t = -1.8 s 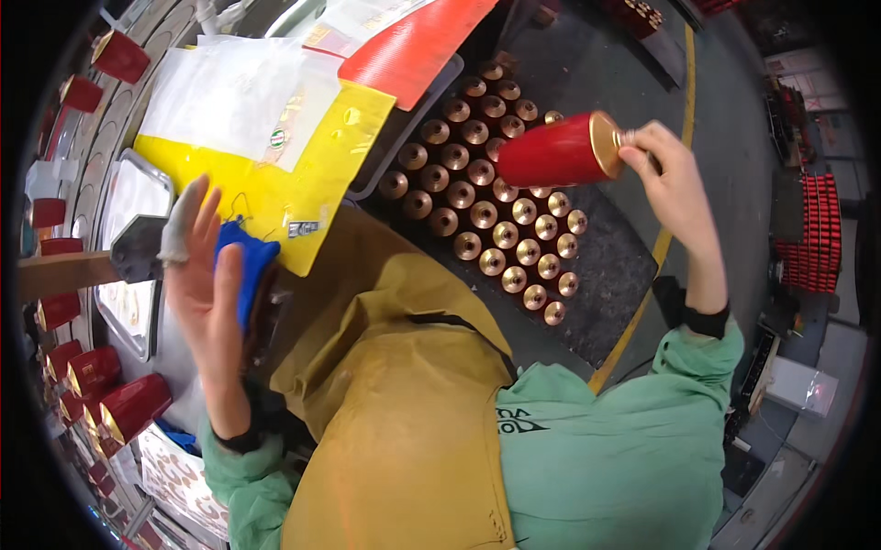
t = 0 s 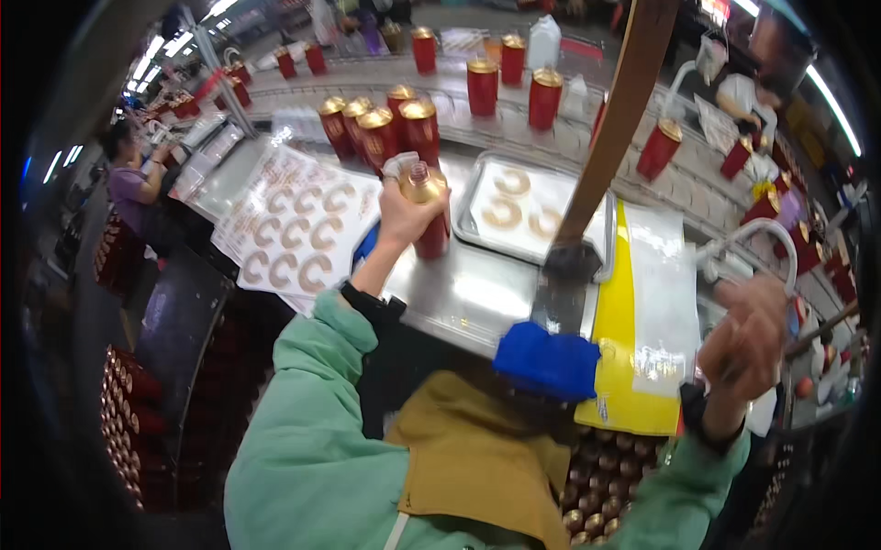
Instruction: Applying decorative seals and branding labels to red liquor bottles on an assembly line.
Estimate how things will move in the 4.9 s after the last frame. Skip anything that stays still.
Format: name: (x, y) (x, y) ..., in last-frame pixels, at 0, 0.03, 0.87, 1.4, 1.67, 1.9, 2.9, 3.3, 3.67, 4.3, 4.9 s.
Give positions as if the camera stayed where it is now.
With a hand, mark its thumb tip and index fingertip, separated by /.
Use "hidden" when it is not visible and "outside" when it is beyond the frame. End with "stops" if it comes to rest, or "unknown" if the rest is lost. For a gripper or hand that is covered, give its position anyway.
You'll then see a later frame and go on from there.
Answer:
red bottle with gold shoulder: (428, 213) (430, 216) (498, 286) (506, 276) (498, 266) (487, 260) (481, 283) (489, 280) (492, 275) stops
gold C-shaped decal: (545, 220) (545, 220) (605, 240) (629, 239) (599, 279) (590, 275) (562, 248) (553, 249) (527, 242) (481, 249) (492, 258)
small dark scraper: (756, 331) (756, 331) (687, 291) (661, 277) (645, 329) (632, 332) (609, 317) (604, 317) (585, 301) (548, 303) (534, 319)
left hand: (444, 192)/(418, 166) (447, 198)/(423, 171) (534, 312)/(491, 252) (519, 312)/(508, 246) (455, 215)/(497, 226) (442, 214)/(484, 221) (501, 313)/(455, 241) (510, 310)/(476, 247) (519, 303)/(470, 249) (470, 283)/(450, 248) (474, 278)/(449, 237)
right hand: (733, 307)/(745, 293) (752, 278)/(763, 261) (611, 250)/(620, 247) (648, 247)/(646, 252) (630, 294)/(628, 287) (623, 296)/(616, 285) (593, 283)/(603, 258) (584, 286)/(595, 260) (553, 280)/(570, 249) (519, 284)/(521, 275) (536, 268)/(529, 258)

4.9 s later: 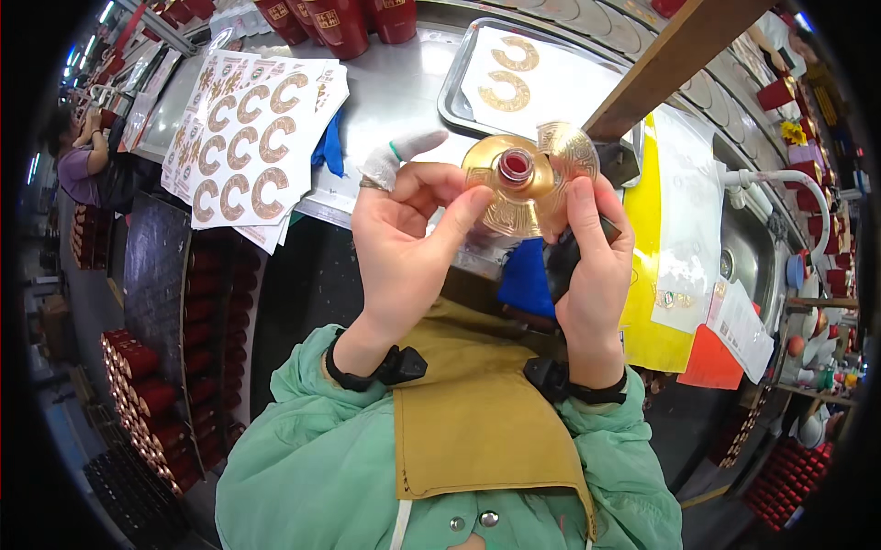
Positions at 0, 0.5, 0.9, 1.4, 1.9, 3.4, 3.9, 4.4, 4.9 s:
gold C-shaped decal: (530, 199) (522, 195) (519, 192) (519, 193) (519, 194) (532, 180) stops
small dark scraper: (564, 257) (585, 229) (580, 218) (579, 217) stops
left hand: (480, 197)/(440, 135) (474, 196)/(437, 131) (473, 186)/(442, 131) (477, 183)/(451, 140) (474, 181)/(451, 125) (477, 181)/(453, 163) (480, 182)/(456, 149) (478, 182)/(453, 132) (479, 185)/(455, 139)
right hand: (572, 187)/(559, 167) (544, 196)/(553, 152) (534, 195)/(546, 154) (535, 192)/(549, 154) (533, 189)/(549, 153) (530, 193)/(547, 156) (532, 193)/(549, 157) (532, 191)/(549, 158) (513, 201)/(538, 159)

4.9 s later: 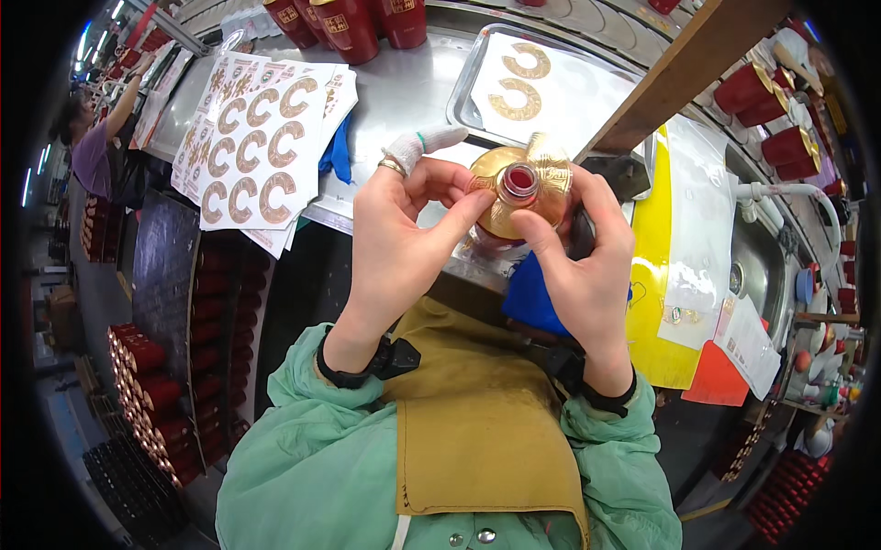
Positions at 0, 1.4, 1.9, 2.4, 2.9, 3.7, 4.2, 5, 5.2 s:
gold C-shaped decal: (537, 192) (542, 195) (544, 195) (545, 187) (553, 179) (551, 186) (547, 191) (532, 195) (521, 202)
small dark scraper: (580, 234) (584, 234) (583, 234) (581, 229) (582, 242) (597, 232) (591, 239) (586, 241) (617, 238)
left hand: (484, 199)/(460, 150) (493, 169)/(506, 150) (483, 168)/(503, 149) (534, 247)/(483, 171) (551, 218)/(499, 156) (542, 231)/(497, 165) (541, 243)/(496, 168) (538, 227)/(516, 173) (531, 240)/(522, 184)
right hand: (519, 215)/(545, 173) (522, 223)/(543, 166) (524, 220)/(544, 164) (525, 210)/(541, 164) (539, 201)/(564, 182) (554, 197)/(568, 176) (545, 208)/(563, 182) (537, 205)/(558, 174) (590, 196)/(611, 173)

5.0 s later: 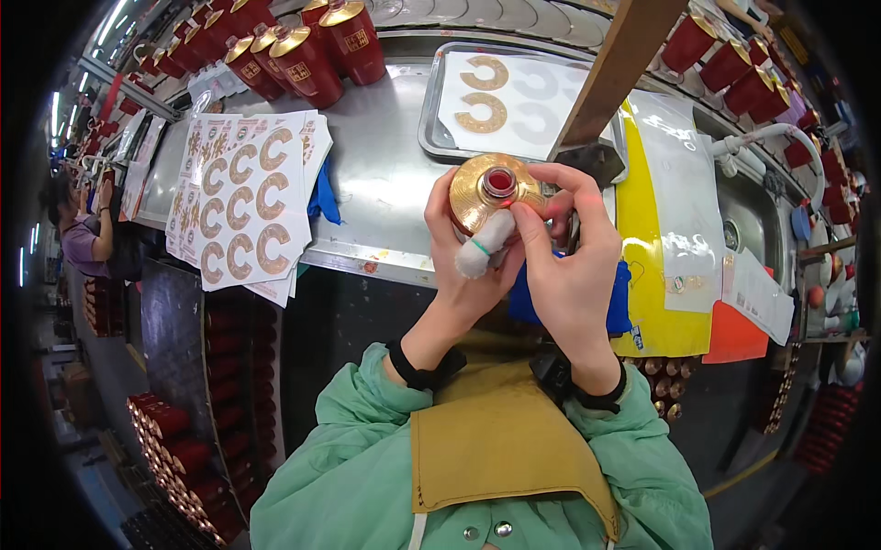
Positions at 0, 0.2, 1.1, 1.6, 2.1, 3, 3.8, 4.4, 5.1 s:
small dark scraper: (570, 232) (600, 223) (556, 227) (582, 234) (572, 235) (578, 234) (577, 225) stops
left hand: (525, 230)/(492, 183) (521, 243)/(499, 192) (513, 245)/(483, 175) (497, 222)/(486, 147) (492, 191)/(486, 145) (509, 227)/(484, 146) (500, 194)/(485, 148) (504, 200)/(484, 147) (513, 204)/(484, 148)
right hand: (517, 209)/(530, 176) (566, 189)/(581, 163) (492, 212)/(527, 167) (545, 188)/(547, 170) (524, 200)/(540, 173) (538, 195)/(541, 171) (525, 199)/(540, 172) (536, 191)/(543, 173) (528, 198)/(542, 176)

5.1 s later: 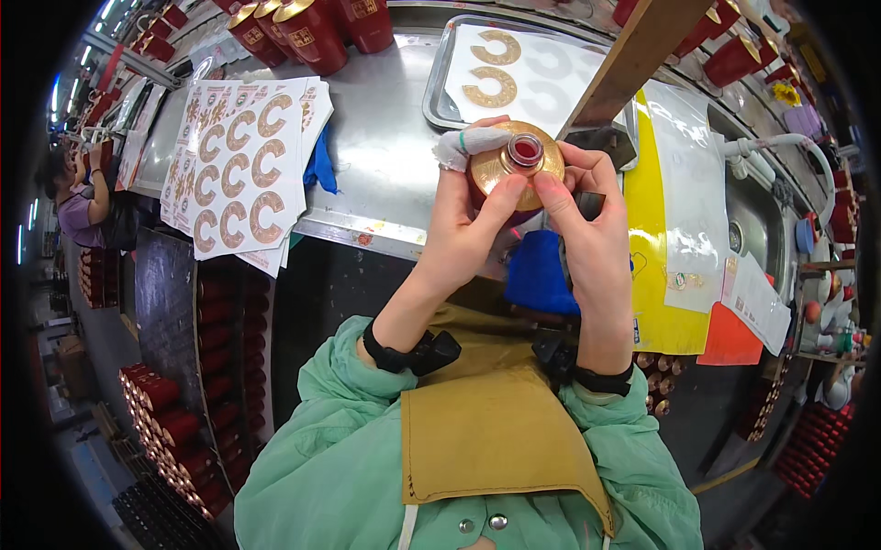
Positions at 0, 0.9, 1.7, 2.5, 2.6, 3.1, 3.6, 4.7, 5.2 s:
small dark scraper: (588, 206) (545, 174) hidden (513, 198) (563, 176) (746, 108) hidden hidden hidden
red bottle with gold shoulder: hidden hidden hidden outside outside outside outside (351, 66) (354, 97)
pair of red bottles with gold shoulders: hidden hidden hidden outside outside outside outside outside (380, 42)
left hand: (520, 181)/(492, 121) (548, 204)/(494, 147) (546, 206)/(495, 146) (550, 226)/(504, 145) (545, 230)/(507, 145) (488, 193)/(462, 71) outside (401, 89)/(365, 28) (391, 121)/(357, 71)
right hand: (535, 176)/(551, 156) (579, 217)/(562, 178) (540, 269)/(505, 258) (547, 252)/(519, 235) (540, 270)/(509, 263) (714, 117)/(731, 86) outside outside (395, 35)/(382, 32)

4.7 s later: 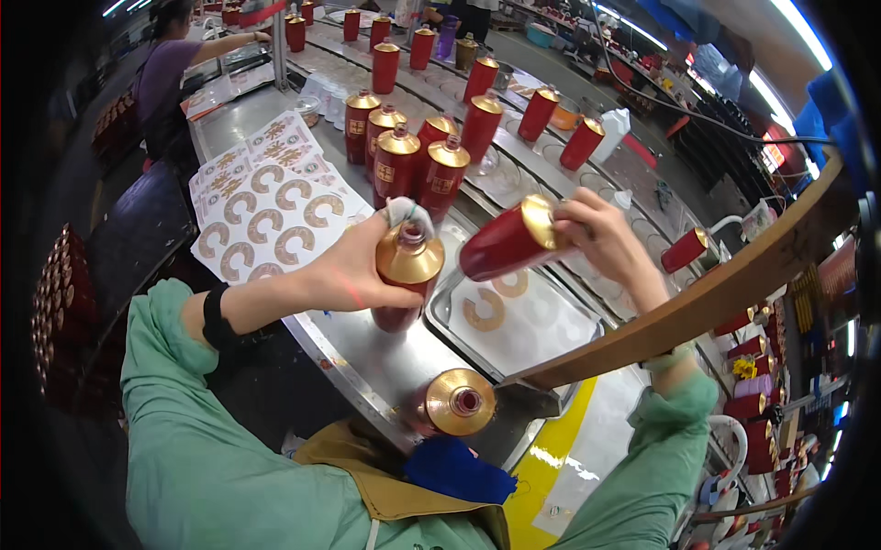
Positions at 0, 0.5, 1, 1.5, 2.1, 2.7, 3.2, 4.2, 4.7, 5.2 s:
red bottle with gold shoulder: (453, 404) (453, 404) (453, 404) (456, 401) (473, 403) (468, 407) (464, 412) (454, 421) stops
gold C-shaped decal: (456, 415) (456, 415) (456, 415) (462, 410) (477, 406) (474, 415) (469, 415) (456, 427) stops
small dark scraper: hidden hidden hidden (643, 432) (462, 418) (459, 424) (456, 429) hidden hidden (455, 445)
red bottle with gold shoulder: (406, 275) (391, 274) (389, 283) stops
pair of red bottles with gold shoulders: (513, 239) (435, 241) (445, 236) stops
left hand: (424, 301)/(433, 234) (403, 306)/(405, 249) (407, 346)/(376, 238) (451, 435)/(475, 369) (488, 426)/(458, 373) (475, 438)/(465, 377) (478, 439)/(465, 382) (457, 458)/(468, 389) (460, 449)/(459, 389) (464, 444)/(461, 389)
right hand: (560, 228)/(557, 220) (448, 236)/(441, 225) (537, 211)/(524, 202) (633, 425)/(652, 402) (461, 457)/(452, 436) (451, 464)/(444, 453) (458, 464)/(448, 453) (447, 476)/(433, 463) (442, 482)/(426, 471) (452, 480)/(438, 465)

